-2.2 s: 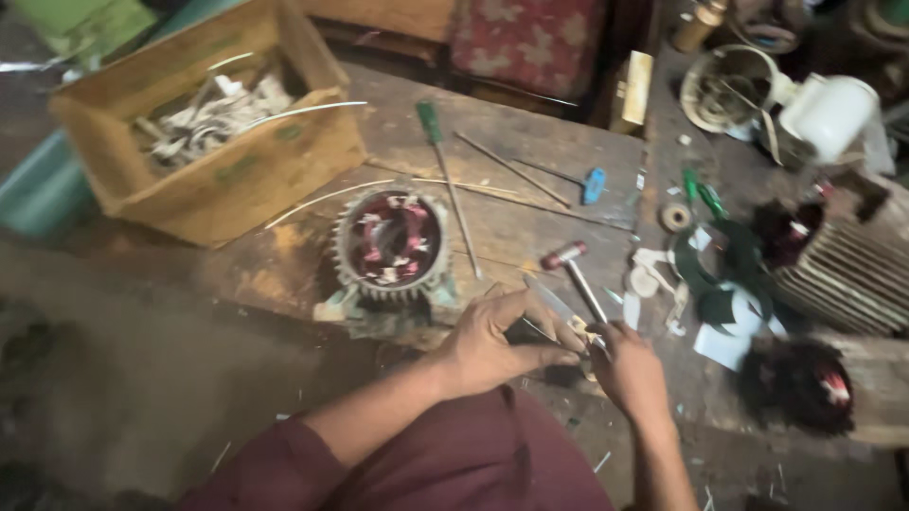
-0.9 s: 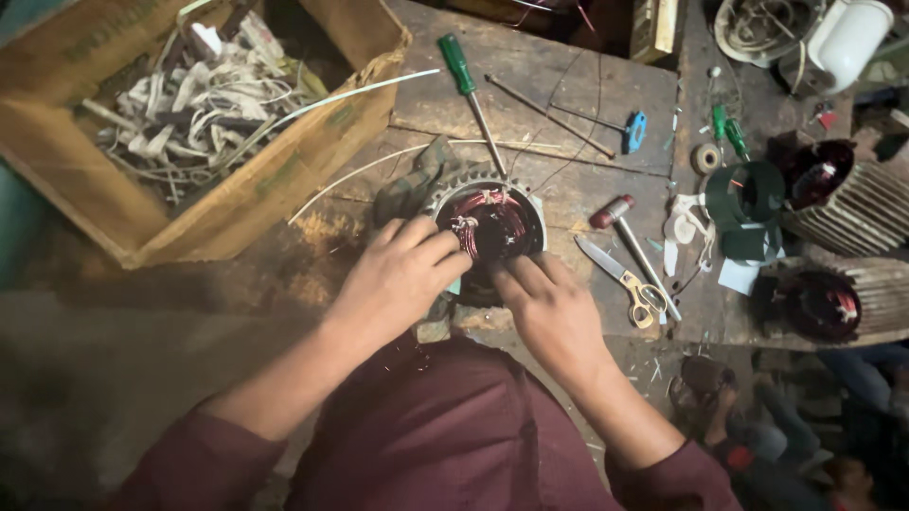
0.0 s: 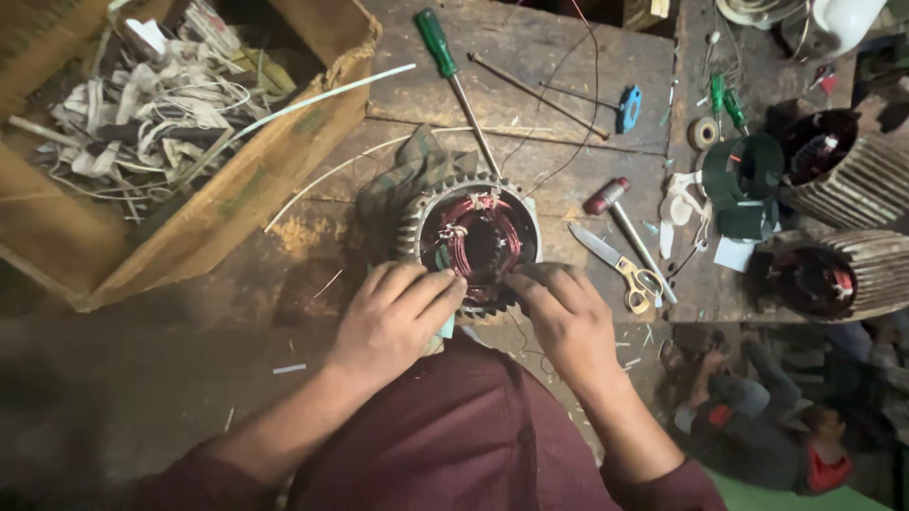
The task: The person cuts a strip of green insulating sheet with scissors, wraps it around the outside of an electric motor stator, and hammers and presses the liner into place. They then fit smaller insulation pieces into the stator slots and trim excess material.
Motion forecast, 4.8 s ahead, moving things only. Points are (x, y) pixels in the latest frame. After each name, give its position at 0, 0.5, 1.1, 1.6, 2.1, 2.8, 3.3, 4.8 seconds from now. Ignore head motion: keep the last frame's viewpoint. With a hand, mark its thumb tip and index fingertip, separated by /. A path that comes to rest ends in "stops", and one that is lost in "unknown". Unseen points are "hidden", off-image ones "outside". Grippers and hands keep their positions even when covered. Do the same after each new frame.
green insulating strip: (446, 321) (469, 378) (508, 305) (523, 234) (489, 235) (486, 239) (500, 237) (507, 232)
left hand: (437, 314)/(458, 281) (499, 377)/(518, 348) (440, 277)/(420, 224) (430, 261)/(423, 217) (465, 269)/(447, 265) (442, 244)/(439, 237) (475, 218)/(458, 217) (479, 213)/(461, 211)
right hand: (535, 302)/(514, 274) (505, 347)/(501, 297) (521, 298)/(507, 278) (563, 220)/(568, 196) (525, 223)/(512, 203) (523, 224)/(492, 206) (512, 214)/(507, 205) (528, 208)/(535, 196)

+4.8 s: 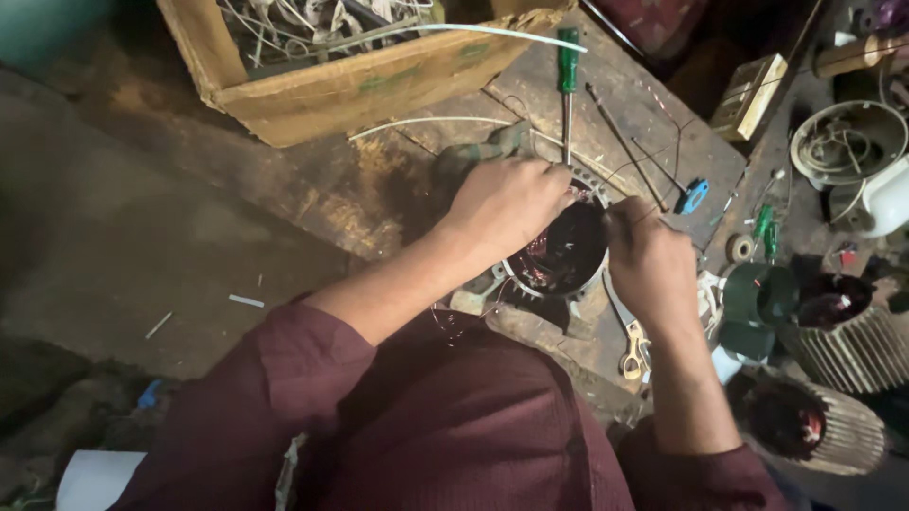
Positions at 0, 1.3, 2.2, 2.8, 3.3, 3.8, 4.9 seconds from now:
red-headed mallet with metal handle: (664, 305) (664, 305) (664, 305) (664, 305) (664, 305) (678, 311) (605, 273)
left hand: (568, 200)/(550, 193) (556, 197)/(549, 193) (496, 266)/(533, 245) (531, 291)/(554, 270) (517, 268)/(510, 242) (515, 224)/(528, 194) (532, 258)/(528, 193)
right hand: (608, 219)/(616, 213) (599, 221)/(599, 205) (603, 290)/(609, 270) (584, 305)/(581, 268) (551, 281)/(586, 251) (659, 326)/(682, 310) (648, 334)/(606, 279)

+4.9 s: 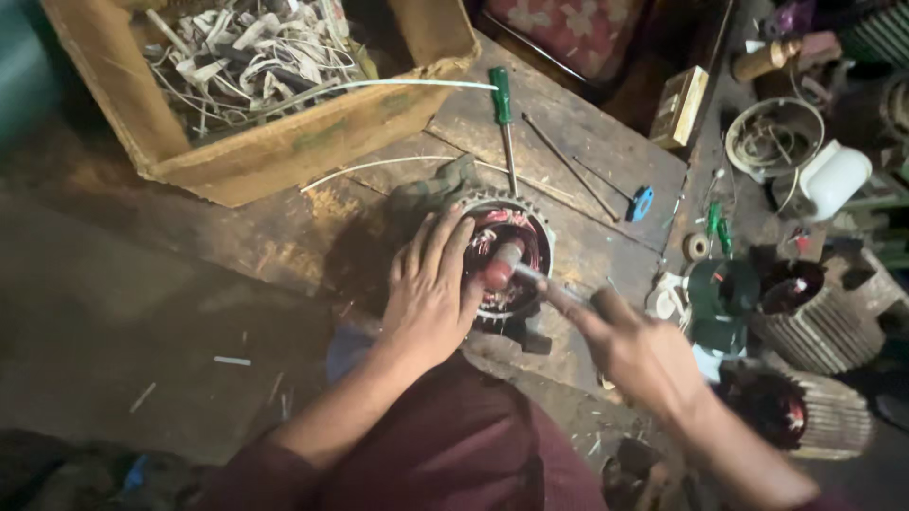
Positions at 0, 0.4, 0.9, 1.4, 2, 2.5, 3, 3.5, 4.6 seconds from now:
red-headed mallet with metal handle: (544, 285) (550, 309) (556, 250) (606, 264) (622, 253) (591, 267) (561, 321) (557, 302) (599, 238)
left hand: (475, 280)/(462, 220) (466, 271)/(457, 217) (472, 276)/(464, 223) (471, 277)/(463, 225) (471, 277)/(465, 224) (472, 272)/(474, 228) stops
right hand: (597, 339)/(546, 291) (602, 340)/(560, 319) (624, 306)/(586, 251) (692, 351)/(661, 324) (678, 344)/(636, 297) (675, 342)/(612, 288) (630, 333)/(574, 307) (618, 329)/(583, 314) (640, 307)/(613, 264)

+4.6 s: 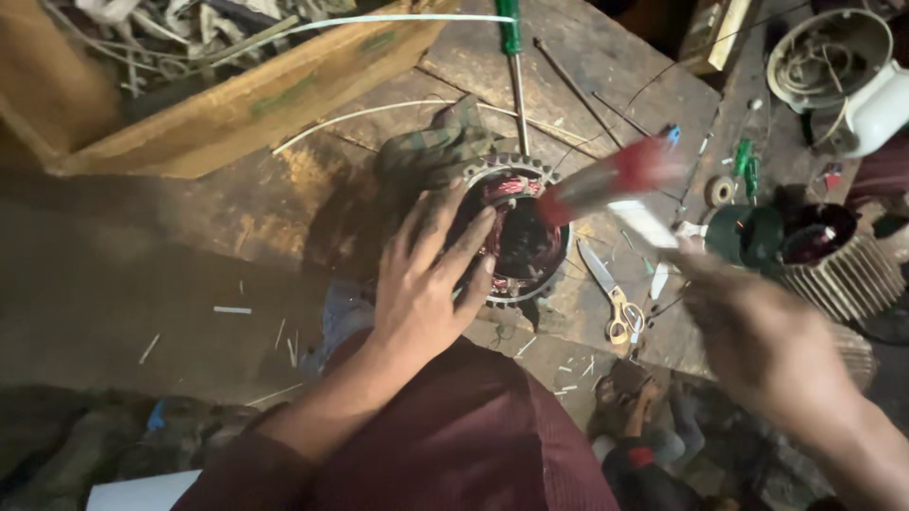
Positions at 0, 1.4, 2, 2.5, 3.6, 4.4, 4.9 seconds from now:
red-headed mallet with metal handle: (646, 224) (625, 335) (496, 329) (579, 312) (550, 322) (489, 313) (572, 322)
left hand: (485, 263)/(489, 213) (469, 264)/(473, 237) (461, 266)/(462, 244) (457, 266)/(462, 241) (471, 258)/(499, 177) (478, 236)/(503, 172) (503, 218)/(528, 163)
right hand: (688, 302)/(662, 257) (596, 405)/(608, 372) (548, 438)/(552, 404) (561, 403)/(579, 362) (506, 390)/(523, 348) (518, 391)/(518, 353) (585, 395)/(587, 349)

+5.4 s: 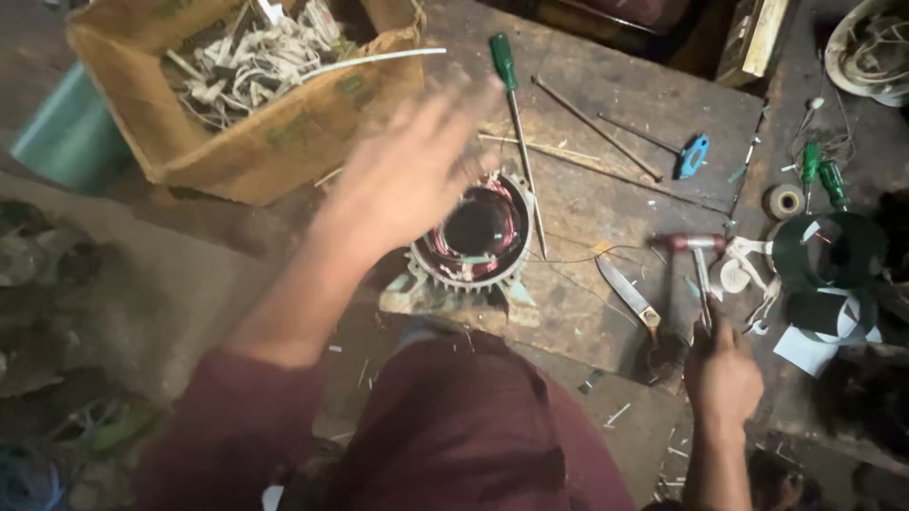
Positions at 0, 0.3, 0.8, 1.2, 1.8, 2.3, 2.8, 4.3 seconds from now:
gold-handled scissors: (643, 312) (643, 312) (653, 331) (716, 423) (489, 300) (481, 291) (478, 292) (497, 272)
red-headed mallet with metal handle: (702, 281) (689, 295) stops
left hand: (491, 166)/(492, 98) (499, 272)/(491, 207) (577, 204)/(581, 122) (450, 181)/(449, 151) (459, 222)/(459, 192) (459, 222)/(464, 177) (465, 211)/(474, 203) (470, 289)/(469, 246)
right hand: (697, 329)/(712, 300) (651, 363)/(663, 324) (655, 360)/(668, 343) (646, 454)/(645, 450) (484, 356)/(490, 391) (478, 345)/(484, 380) (480, 341)/(487, 376) (588, 350)/(589, 311)

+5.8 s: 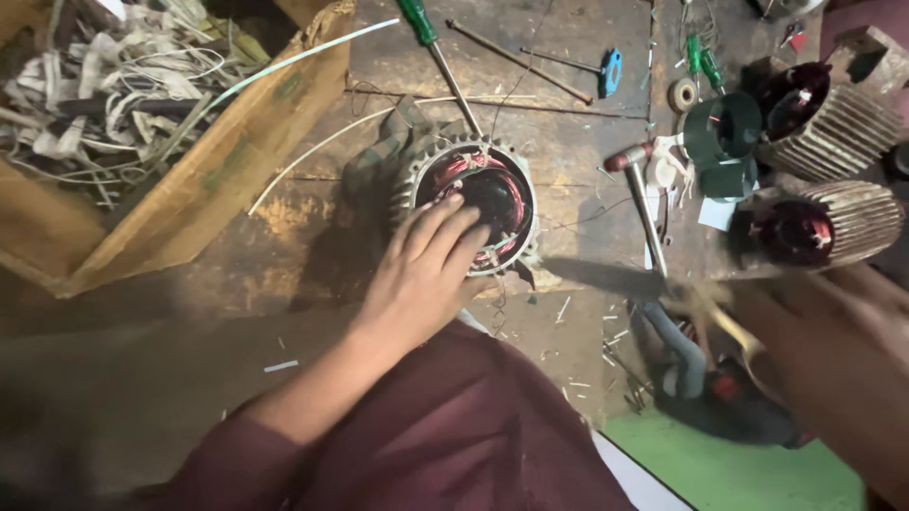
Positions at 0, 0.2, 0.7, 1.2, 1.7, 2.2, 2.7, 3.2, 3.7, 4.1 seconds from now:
gold-handled scissors: (679, 295) (661, 314) (564, 232) stops
left hand: (489, 282)/(487, 228) (470, 284)/(481, 239) (437, 278)/(466, 247) (440, 276)/(448, 267) (444, 263)/(460, 233) (442, 246)/(448, 234) (439, 235)/(440, 229) (474, 278)/(501, 230) (511, 255)/(501, 223) (527, 216)/(505, 206)
right hand: (730, 357)/(717, 309) (687, 344)/(698, 327) (568, 272)/(576, 258) (466, 275)/(468, 239) (466, 276)/(465, 247) (466, 280)/(465, 255) (460, 286)/(477, 245) (488, 280)/(523, 234) (548, 236)/(557, 215) (554, 174)/(568, 163)

